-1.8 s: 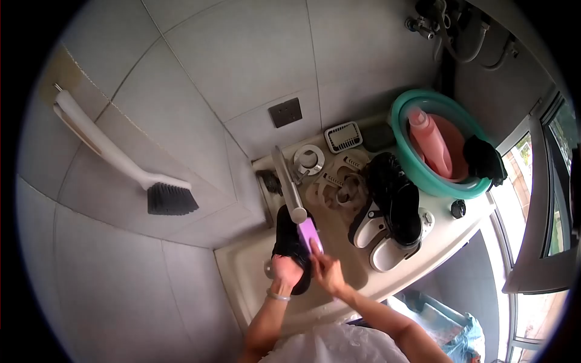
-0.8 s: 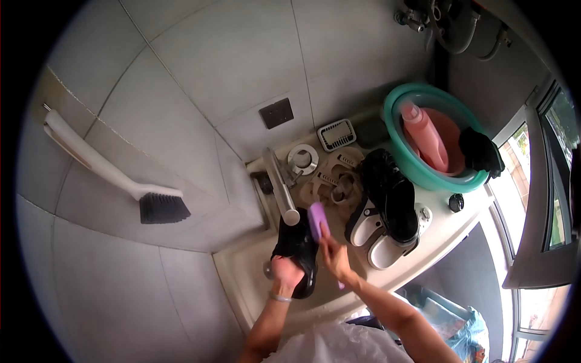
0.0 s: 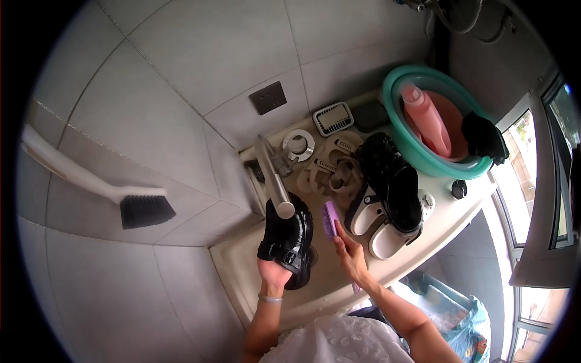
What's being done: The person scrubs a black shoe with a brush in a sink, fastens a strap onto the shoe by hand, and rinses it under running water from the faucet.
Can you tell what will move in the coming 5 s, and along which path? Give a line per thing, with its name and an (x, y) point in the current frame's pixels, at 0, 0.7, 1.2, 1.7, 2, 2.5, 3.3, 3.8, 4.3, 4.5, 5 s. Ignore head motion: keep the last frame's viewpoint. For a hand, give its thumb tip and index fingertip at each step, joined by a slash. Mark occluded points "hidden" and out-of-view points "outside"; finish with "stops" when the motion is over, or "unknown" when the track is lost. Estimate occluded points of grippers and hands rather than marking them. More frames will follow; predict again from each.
black shoe: (289, 241) (293, 235) (292, 237) (286, 239) (284, 242) (285, 245) (282, 251) (293, 241) (299, 225) stops
purple scrub brush: (333, 224) (319, 246) (310, 219) (304, 223) (303, 228) (312, 222) (308, 218) (314, 215) (293, 247) (284, 233) (319, 224)
left hand: (272, 239)/(282, 221) (273, 233)/(282, 218) (290, 234)/(301, 223) (288, 236)/(298, 228) (291, 244)/(291, 236) (308, 253)/(305, 240) (300, 257)/(297, 245) (280, 245)/(292, 232) (278, 229)/(291, 223) (274, 223)/(284, 227) (292, 220)/(307, 212)
right hand: (336, 238)/(339, 222) (326, 260)/(327, 240) (313, 241)/(310, 224) (308, 234)/(304, 219) (307, 242)/(303, 225) (310, 239)/(310, 230) (314, 230)/(313, 219) (317, 231)/(318, 215) (304, 255)/(301, 237) (297, 249)/(292, 232) (325, 240)/(326, 223)

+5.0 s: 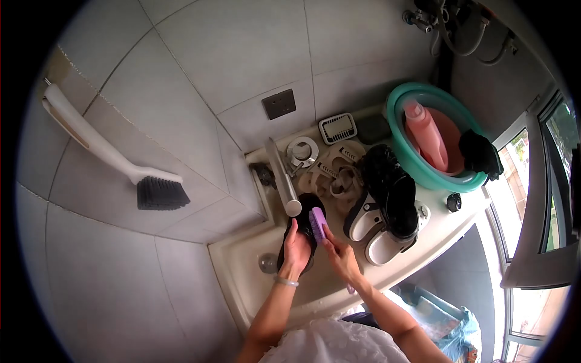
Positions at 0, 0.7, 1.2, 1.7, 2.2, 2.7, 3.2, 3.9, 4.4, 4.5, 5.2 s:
black shoe: (303, 227) (303, 234) (304, 224) (301, 224) (290, 233) (304, 229) (301, 230) (296, 232) (294, 227) (291, 228) (298, 230)
purple scrub brush: (320, 227) (311, 213) (323, 264) (316, 249) (306, 239) (315, 244) (338, 260) (305, 243) (302, 230) (299, 231) (304, 228)
left hand: (294, 221)/(309, 215) (287, 228)/(305, 221) (285, 212)/(299, 213) (291, 230)/(300, 228) (293, 255)/(278, 251) (299, 232)/(283, 226) (317, 232)/(310, 219) (293, 241)/(281, 237) (293, 254)/(278, 245) (294, 254)/(279, 244) (296, 260)/(285, 250)
right hand: (325, 242)/(327, 227) (316, 228)/(316, 212) (336, 280)/(323, 260) (312, 249)/(309, 234) (306, 249)/(301, 238) (315, 243)/(313, 254) (326, 249)/(319, 251) (312, 257)/(309, 242) (300, 247)/(303, 231) (301, 247)/(302, 229) (298, 245)/(301, 237)

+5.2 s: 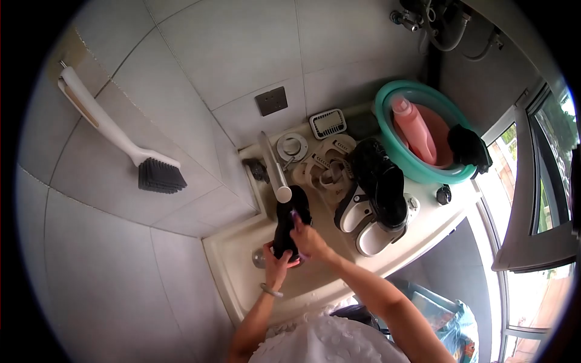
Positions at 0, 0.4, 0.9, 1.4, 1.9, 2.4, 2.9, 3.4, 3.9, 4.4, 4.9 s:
black shoe: (290, 222) (296, 225) (289, 223) (284, 220) (305, 217) (305, 222) (304, 225) (297, 227) (300, 232) (297, 224) (293, 226)
purple scrub brush: (296, 221) (307, 228) (326, 237) (326, 244) (309, 237) (331, 240) (313, 215) (298, 203) (303, 203) (314, 225) (302, 214)
left hand: (288, 251)/(278, 242) (293, 255)/(280, 244) (279, 235)/(271, 233) (274, 240)/(264, 231) (298, 238)/(283, 217) (302, 222)/(297, 201) (301, 217)/(298, 201) (292, 218)/(281, 205) (296, 227)/(294, 206) (292, 215)/(289, 214) (293, 202)/(282, 204)
right hand: (291, 237)/(293, 230) (294, 234)/(299, 227) (340, 264)/(332, 248) (337, 266)/(332, 249) (315, 252)/(308, 242) (340, 271)/(336, 249) (317, 244)/(317, 226) (304, 214)/(303, 216) (313, 221)/(312, 211) (321, 241)/(318, 233) (304, 232)/(306, 222)

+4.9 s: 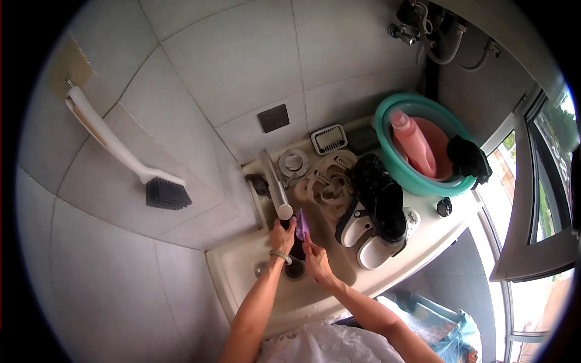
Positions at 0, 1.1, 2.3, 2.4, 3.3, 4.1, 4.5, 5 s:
black shoe: (295, 240) (294, 248) (290, 255) (292, 257) (284, 257) (286, 259) stops
purple scrub brush: (303, 229) (298, 235) (293, 235) (298, 225) (304, 240) (302, 249) (295, 238) (304, 224)
left hand: (295, 217)/(284, 219) (281, 260)/(284, 260) (277, 250)/(291, 248) (278, 253)/(291, 250) (265, 258)/(280, 252) stops
right hand: (306, 247)/(308, 236) (303, 246)/(303, 245) (301, 249)/(300, 242) (306, 238)/(305, 236) (309, 259)/(308, 246) (314, 277)/(310, 260) (303, 255)/(301, 242) (306, 245)/(306, 233)

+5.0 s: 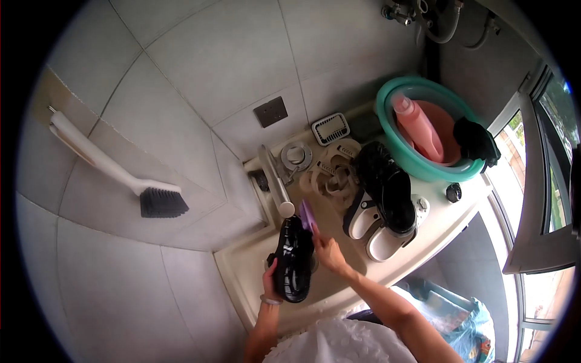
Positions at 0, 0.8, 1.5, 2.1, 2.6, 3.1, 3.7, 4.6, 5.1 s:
black shoe: (293, 259) (288, 257) (294, 248) (295, 245) (294, 245) (291, 247) (297, 244) stops
purple scrub brush: (309, 220) (316, 222) (313, 248) stops
left hand: (273, 258)/(287, 252) (269, 258)/(283, 251) (277, 252)/(291, 244) (274, 248)/(288, 241) (271, 247)/(286, 240) (272, 251)/(285, 244) (296, 232)/(271, 217) stops
right hand: (314, 240)/(312, 228) (320, 237)/(319, 233) (304, 222)/(299, 224) (300, 222)/(298, 223) (302, 222)/(297, 220) (300, 230)/(300, 217) (301, 234)/(311, 207) (304, 228)/(307, 206) (312, 229)/(310, 208)

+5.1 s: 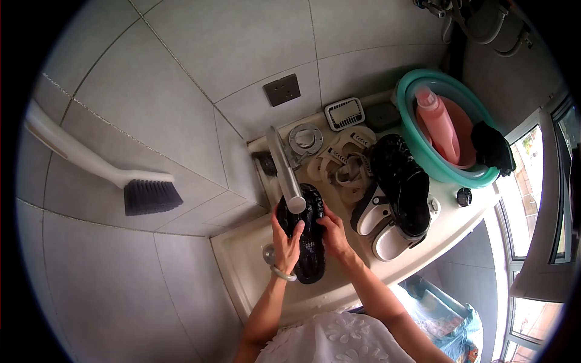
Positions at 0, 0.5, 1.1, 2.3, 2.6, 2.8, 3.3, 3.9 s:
black shoe: (305, 233) (309, 232) (311, 226) (305, 231) (319, 224) (317, 224) (313, 221) (312, 213)
purple scrub brush: (325, 254) (325, 254) (325, 254) (331, 218) (333, 219) (327, 211) (323, 212) (325, 207)
left hand: (301, 222)/(278, 206) (306, 222)/(282, 204) (312, 205)/(299, 190) (299, 210)/(293, 201) (312, 197)/(314, 194) (311, 197)/(313, 192) (306, 193)/(311, 189) (311, 197)/(309, 188)
right hand: (319, 222)/(317, 199) (316, 218)/(318, 202) (322, 211)/(322, 201) (321, 231)/(316, 228) (328, 237)/(330, 223) (324, 226)/(325, 216) (320, 229)/(324, 214) (321, 222)/(325, 210)

